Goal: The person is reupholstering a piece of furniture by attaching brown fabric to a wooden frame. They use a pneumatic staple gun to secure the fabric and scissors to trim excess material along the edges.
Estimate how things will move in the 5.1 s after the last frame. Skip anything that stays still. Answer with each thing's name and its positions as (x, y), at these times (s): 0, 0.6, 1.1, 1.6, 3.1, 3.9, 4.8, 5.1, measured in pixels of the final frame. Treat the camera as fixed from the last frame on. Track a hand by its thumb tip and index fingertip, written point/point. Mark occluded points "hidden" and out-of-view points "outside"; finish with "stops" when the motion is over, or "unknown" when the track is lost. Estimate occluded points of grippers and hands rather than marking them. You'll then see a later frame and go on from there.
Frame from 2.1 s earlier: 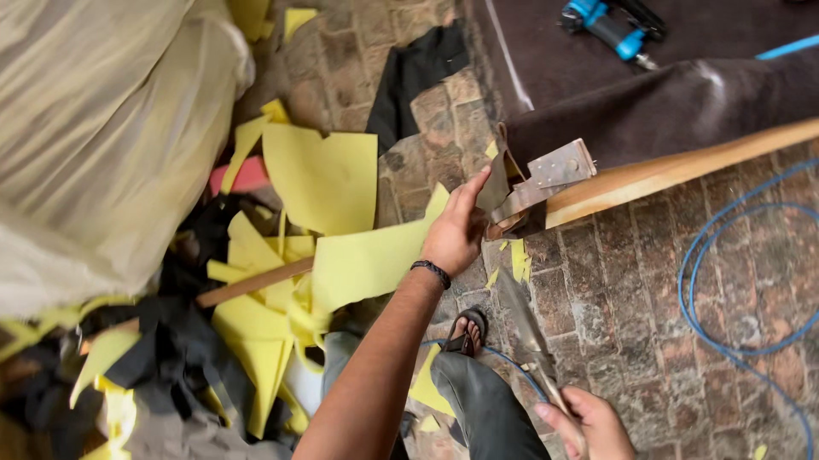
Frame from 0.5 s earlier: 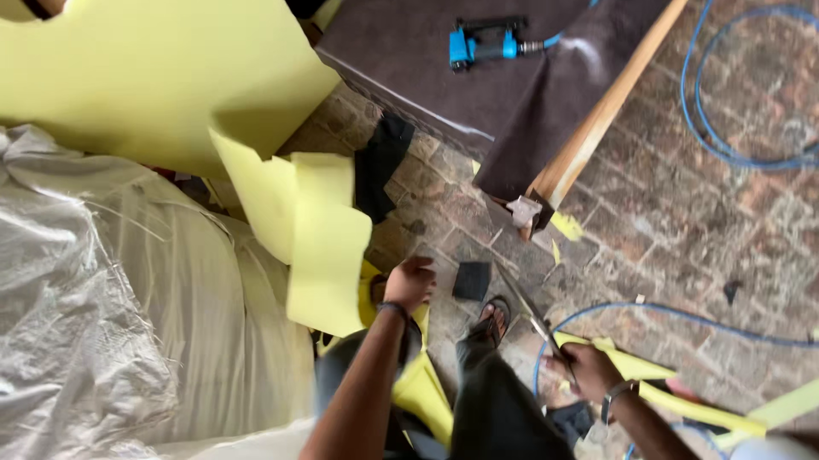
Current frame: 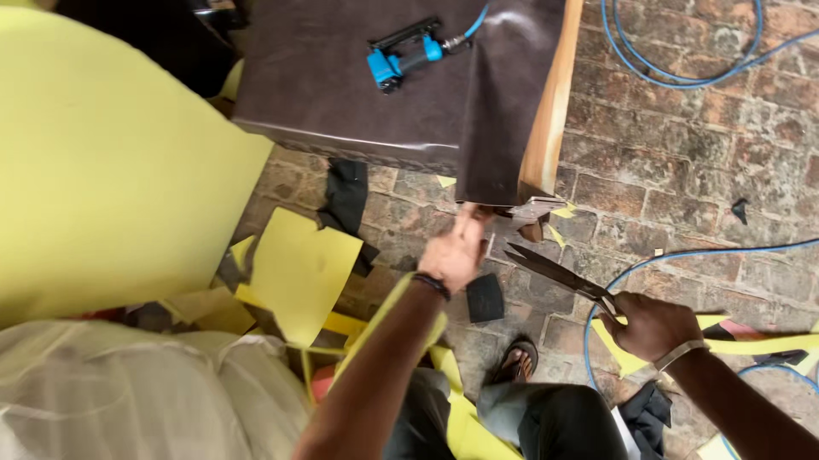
large metal scissors: (578, 285) (570, 259) (573, 269) (573, 262) hidden (563, 298) stops
dark brown leather upholstery flap: (502, 115) (485, 144) (486, 150) (481, 145) (490, 154) (482, 156) (483, 165) (491, 156)
left hand: (469, 257)/(483, 231) (493, 238)/(497, 224) (499, 243)/(501, 238) (505, 242)/(506, 240) (493, 234)/(493, 238) (491, 244)/(501, 243) (499, 248)/(502, 246) (522, 237)/(520, 232)
right hand: (604, 323)/(619, 314) (591, 280)/(604, 270) (589, 289)/(598, 274) (598, 273)/(600, 264) (494, 256)/(514, 240) (496, 239)/(512, 239) (493, 237)/(507, 225) (510, 231)/(514, 228)

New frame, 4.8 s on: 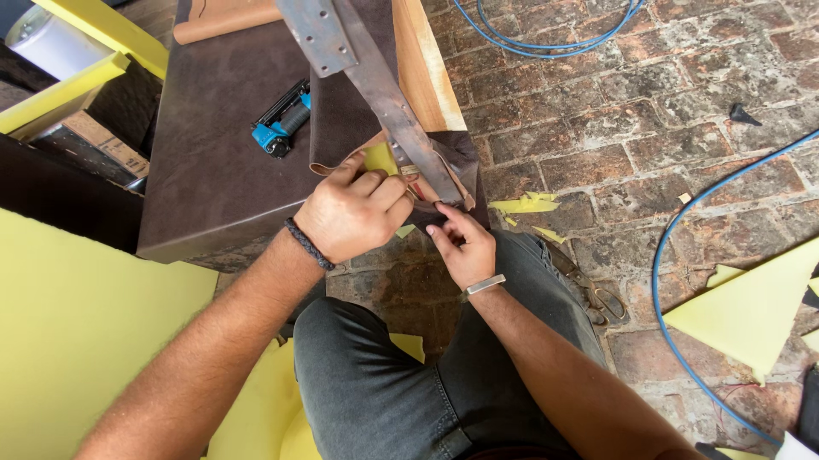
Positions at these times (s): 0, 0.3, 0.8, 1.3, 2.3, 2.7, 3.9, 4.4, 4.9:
blue pneumatic staple gun: (283, 121) (283, 121) (283, 121) (283, 121) (283, 121) (283, 121) (300, 120) (137, 78) (300, 159)
dark brown leather upholstery flap: (348, 128) (356, 113) (354, 91) (355, 100) (335, 94) (326, 51) (336, 67) outside (314, 66)
left hand: (398, 204)/(398, 197) (419, 172)/(410, 164) (427, 155)/(403, 147) (430, 161)/(414, 161) (406, 153)/(387, 142) (369, 155)/(367, 141) (395, 162)/(399, 155) (423, 152)/(426, 146) (393, 154)/(389, 140)
right hand: (431, 228)/(439, 203) (446, 209)/(452, 205) (450, 204)/(474, 194) (431, 202)/(484, 178) (423, 195)/(475, 178) (419, 203)/(461, 180) (297, 124)/(283, 110) (129, 68)/(135, 62) outside

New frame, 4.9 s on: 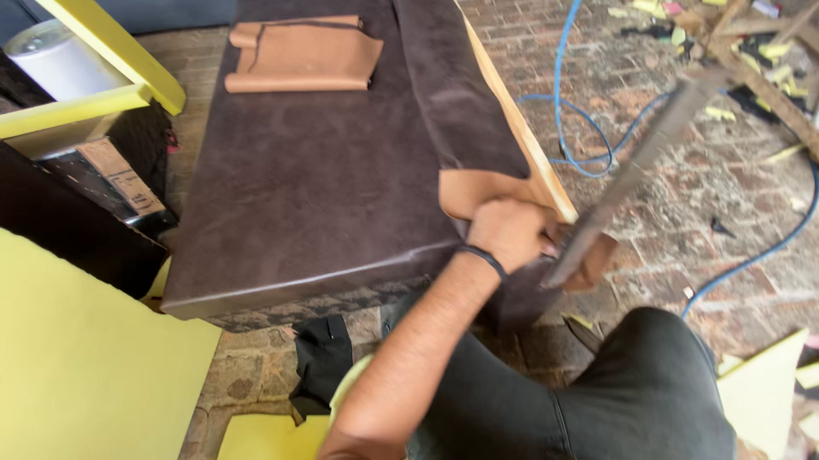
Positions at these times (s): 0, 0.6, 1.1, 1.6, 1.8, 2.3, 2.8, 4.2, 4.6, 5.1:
blue pneumatic staple gun: (416, 232) (619, 354) (598, 331) (590, 339) (588, 337) (586, 343) (585, 347) (583, 345) (583, 348) (574, 339)
dark brown leather upholstery flap: (480, 160) (491, 177) (494, 176) (486, 181) (483, 180) (484, 182) (488, 181) (491, 179) (494, 172) (465, 176)
left hand: (554, 249)/(547, 235) (551, 246)/(548, 234) (548, 242)/(545, 231) (542, 243)/(539, 230) (539, 245)/(533, 230) (537, 239)/(534, 224) (542, 245)/(539, 228) (546, 246)/(540, 227) (541, 238)/(541, 225) (531, 241)/(529, 228)
right hand: (596, 77)/(573, 20) (650, 390)/(608, 321) (614, 364)/(588, 299) (605, 364)/(578, 308) (602, 360)/(574, 304) (601, 371)/(575, 316) (597, 374)/(575, 321) (592, 363)/(576, 324) (592, 375)/(568, 318) (547, 366)/(552, 366)

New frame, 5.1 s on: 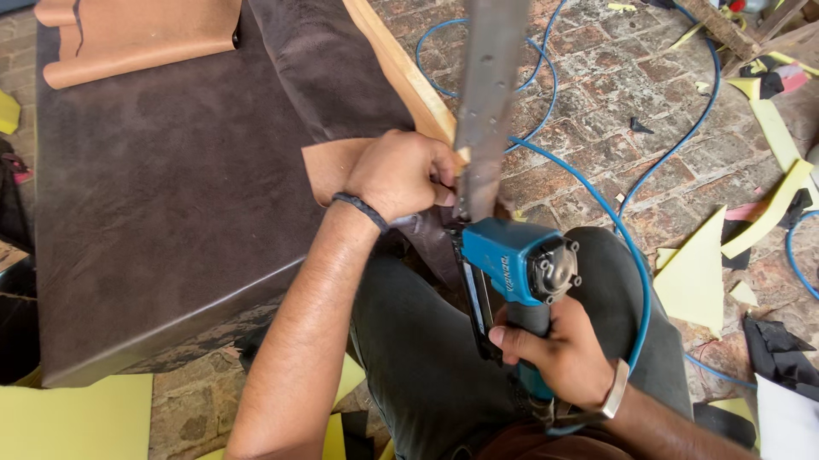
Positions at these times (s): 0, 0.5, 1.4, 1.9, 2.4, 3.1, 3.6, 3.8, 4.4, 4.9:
blue pneumatic staple gun: (518, 296) (508, 299) (640, 193) (638, 289) (667, 307) stops
dark brown leather upholstery flap: (352, 134) (348, 137) (365, 135) (395, 167) (342, 183) (363, 174) (377, 160) (378, 158) (378, 160) (381, 166)
left hand: (451, 195)/(446, 180) (444, 184)/(443, 172) (439, 181)/(443, 161) (416, 215)/(418, 212) (518, 251)/(498, 251) (502, 245)/(495, 248) (515, 237)/(502, 237) (518, 233)/(505, 234) (517, 233)/(506, 233) (518, 207)/(441, 220)
right hand: (495, 334)/(501, 332) (476, 325)/(481, 303) (638, 240)/(621, 203) (652, 332)/(616, 280) (622, 253)/(591, 229) (542, 233)/(529, 235) (536, 227)/(529, 224) (537, 229)/(533, 225) (547, 205)/(530, 212) (512, 208)/(510, 188)

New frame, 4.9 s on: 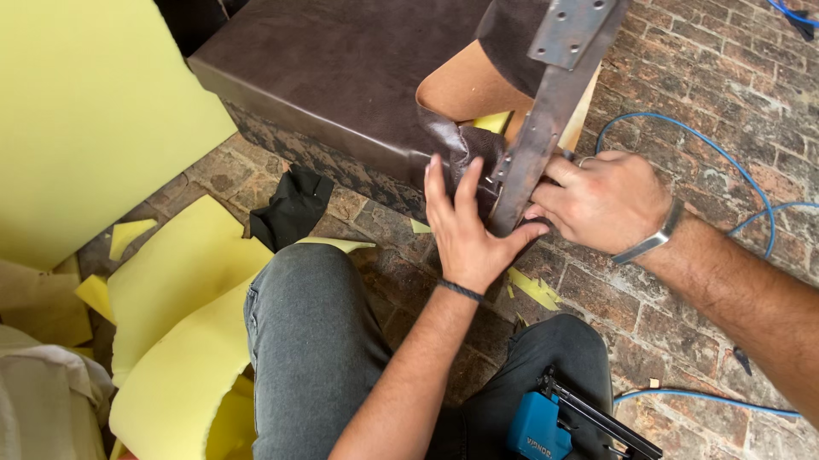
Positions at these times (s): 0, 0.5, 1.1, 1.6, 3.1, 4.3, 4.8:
blue pneumatic staple gun: (566, 425) (559, 410) (573, 304) (569, 299) (549, 314) (642, 303) (605, 286)
dark brown leather upholstery flap: (473, 83) (478, 93) (478, 87) (476, 92) (478, 92) (568, 35) (554, 40)
left hand: (536, 224)/(473, 166) (532, 201)/(500, 161) (534, 207)/(493, 154) (535, 206)/(496, 157) (532, 204)/(494, 157) (498, 99)/(511, 93) (546, 177)/(551, 168)
right hand: (528, 209)/(542, 195) outside/(571, 415) (570, 341)/(560, 269) (571, 336)/(562, 258) (554, 353)/(538, 289) (605, 333)/(606, 326) (565, 312)/(575, 309)

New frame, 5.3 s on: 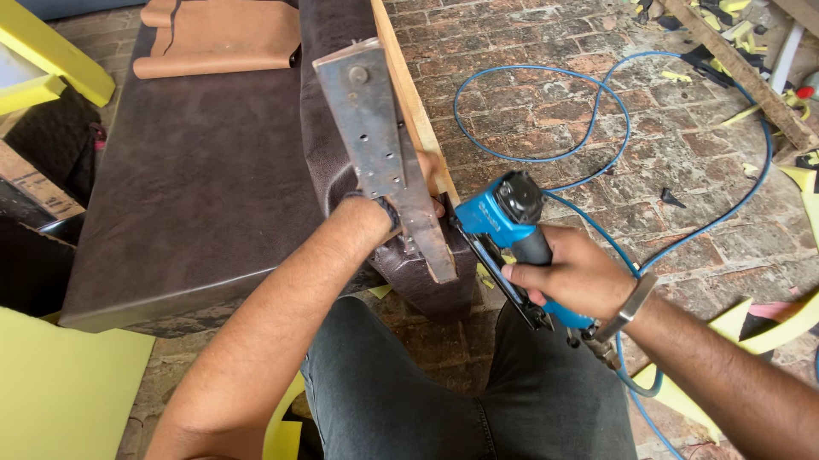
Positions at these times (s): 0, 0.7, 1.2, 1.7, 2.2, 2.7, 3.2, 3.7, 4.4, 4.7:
blue pneumatic staple gun: (521, 250) (506, 220) (515, 218) (549, 239) (622, 251) (600, 167) outside outside (208, 151) (204, 147)
dark brown leather upholstery flap: (326, 147) (321, 153) (359, 96) (359, 102) (363, 142) (345, 116) (340, 94) (335, 83) (348, 137) (347, 135)
left hand: (432, 201)/(427, 189) (413, 171)/(418, 170) (400, 148)/(413, 150) (402, 165)/(414, 153) (327, 172)/(334, 150) (328, 193)/(306, 175) (317, 221)/(324, 220) (407, 309)/(372, 287) (408, 269)/(375, 266) (398, 267)/(365, 264)
right hand: (506, 275)/(516, 270) (499, 242)/(510, 244) (506, 244)/(509, 241) (541, 265)/(557, 266) (627, 268)/(577, 239) (580, 212)/(571, 205) (638, 64)/(643, 62) (260, 56)/(212, 35) (239, 187)/(208, 174) (381, 156)/(381, 158)

